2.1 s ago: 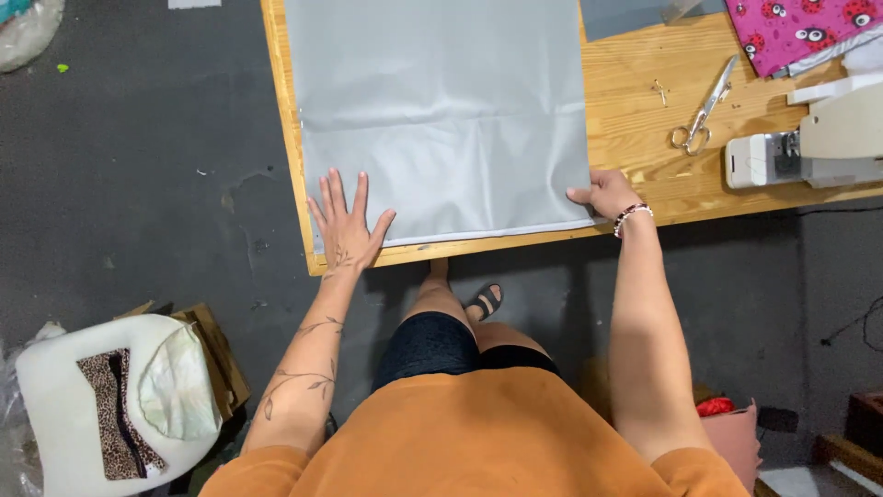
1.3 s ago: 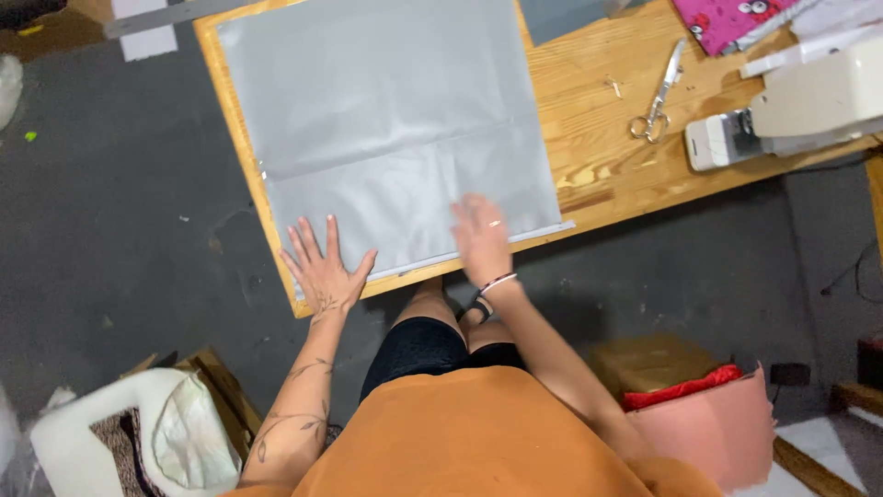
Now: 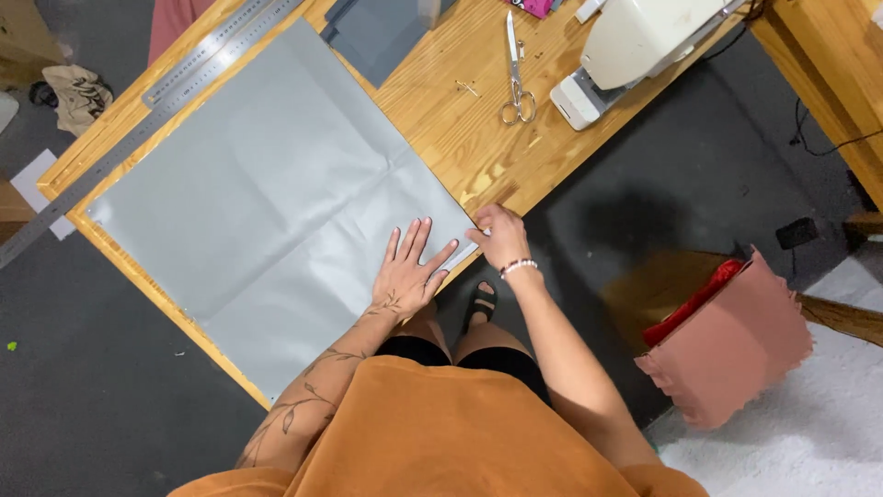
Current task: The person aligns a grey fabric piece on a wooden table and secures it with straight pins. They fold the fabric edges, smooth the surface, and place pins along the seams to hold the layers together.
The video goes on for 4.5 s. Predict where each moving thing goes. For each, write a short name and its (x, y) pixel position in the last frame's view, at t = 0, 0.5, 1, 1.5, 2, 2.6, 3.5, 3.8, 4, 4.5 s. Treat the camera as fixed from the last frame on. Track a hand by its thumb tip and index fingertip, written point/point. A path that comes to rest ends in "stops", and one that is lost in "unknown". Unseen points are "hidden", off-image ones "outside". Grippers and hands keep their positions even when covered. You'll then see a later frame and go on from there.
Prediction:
grey fabric sheet: (276, 211) (277, 213) (276, 215) (277, 217) (283, 230) (283, 230) (283, 230) (283, 230) (283, 230) (278, 219)
left hand: (449, 272)/(458, 242) (449, 275)/(462, 248) (448, 277)/(464, 253) (448, 278)/(464, 254) (450, 281)/(461, 257) (337, 377)/(295, 363) (483, 303)/(474, 262) (478, 312)/(474, 262) (476, 308)/(472, 259) (464, 305)/(469, 255)
right hand: (465, 235)/(475, 219) (473, 240)/(475, 227) (472, 232)/(472, 224) (491, 220)/(492, 211) (485, 261)/(470, 254) (481, 260)/(469, 256) (478, 264)/(478, 263) (485, 269)/(477, 262) (468, 253)/(458, 242) (424, 175)/(434, 173)

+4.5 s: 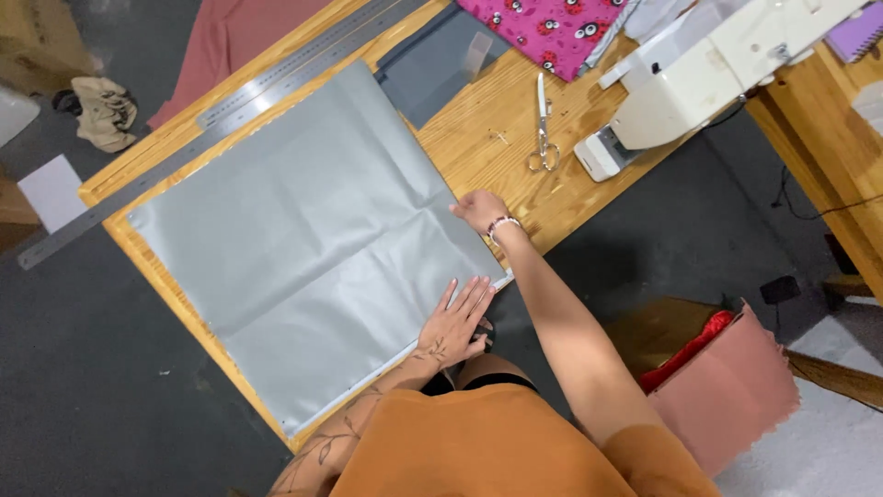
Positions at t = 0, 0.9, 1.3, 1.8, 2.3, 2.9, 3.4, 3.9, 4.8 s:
grey fabric sheet: (315, 240) (314, 235) (312, 234) (312, 236) (315, 239) (315, 241) (305, 242) (317, 244) (334, 241)
left hand: (485, 336)/(495, 288) (484, 326)/(495, 284) (480, 331)/(498, 285) (475, 338)/(490, 292) (376, 276)/(357, 246) (298, 294)/(247, 276) (343, 260)/(283, 240) (258, 235)/(207, 218) (215, 225)/(153, 215)
right hand: (452, 210)/(460, 209) (454, 210)/(455, 191) (451, 209)/(453, 194) (447, 241)/(437, 222) (432, 253)/(424, 225) (426, 263)/(424, 222) (424, 273)/(420, 222) (425, 266)/(423, 220) (419, 154)/(433, 149)

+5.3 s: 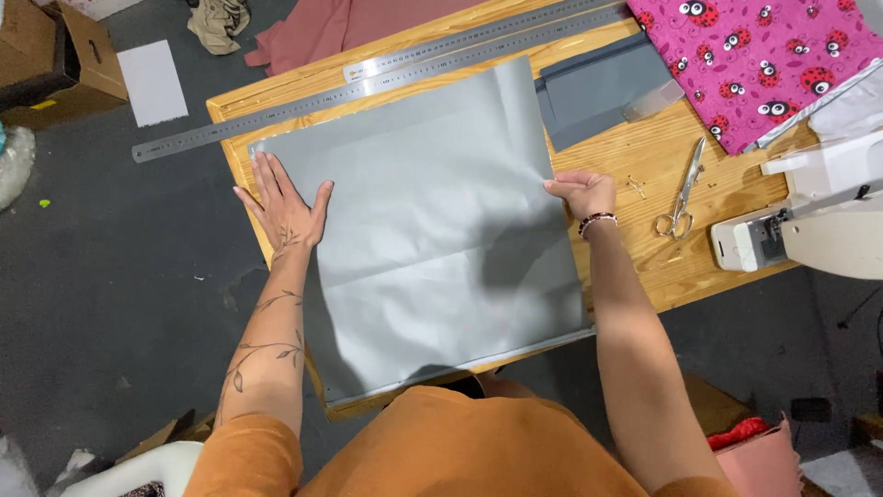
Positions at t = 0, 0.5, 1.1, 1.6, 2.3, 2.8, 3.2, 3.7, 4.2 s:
left hand: (329, 180)/(273, 155) (336, 183)/(274, 154) (336, 183)/(274, 151) (338, 184)/(273, 150) (350, 178)/(278, 143) (495, 132)/(511, 92) (520, 112)/(526, 86) (529, 103)/(526, 88) (517, 84)/(513, 59)
right hand: (546, 189)/(556, 179) (541, 184)/(559, 165) (522, 107)/(540, 96) (522, 113)/(541, 93) (462, 145)/(501, 96) (483, 143)/(503, 109) (609, 166)/(614, 157) (629, 189)/(635, 189) (657, 168)/(653, 167)

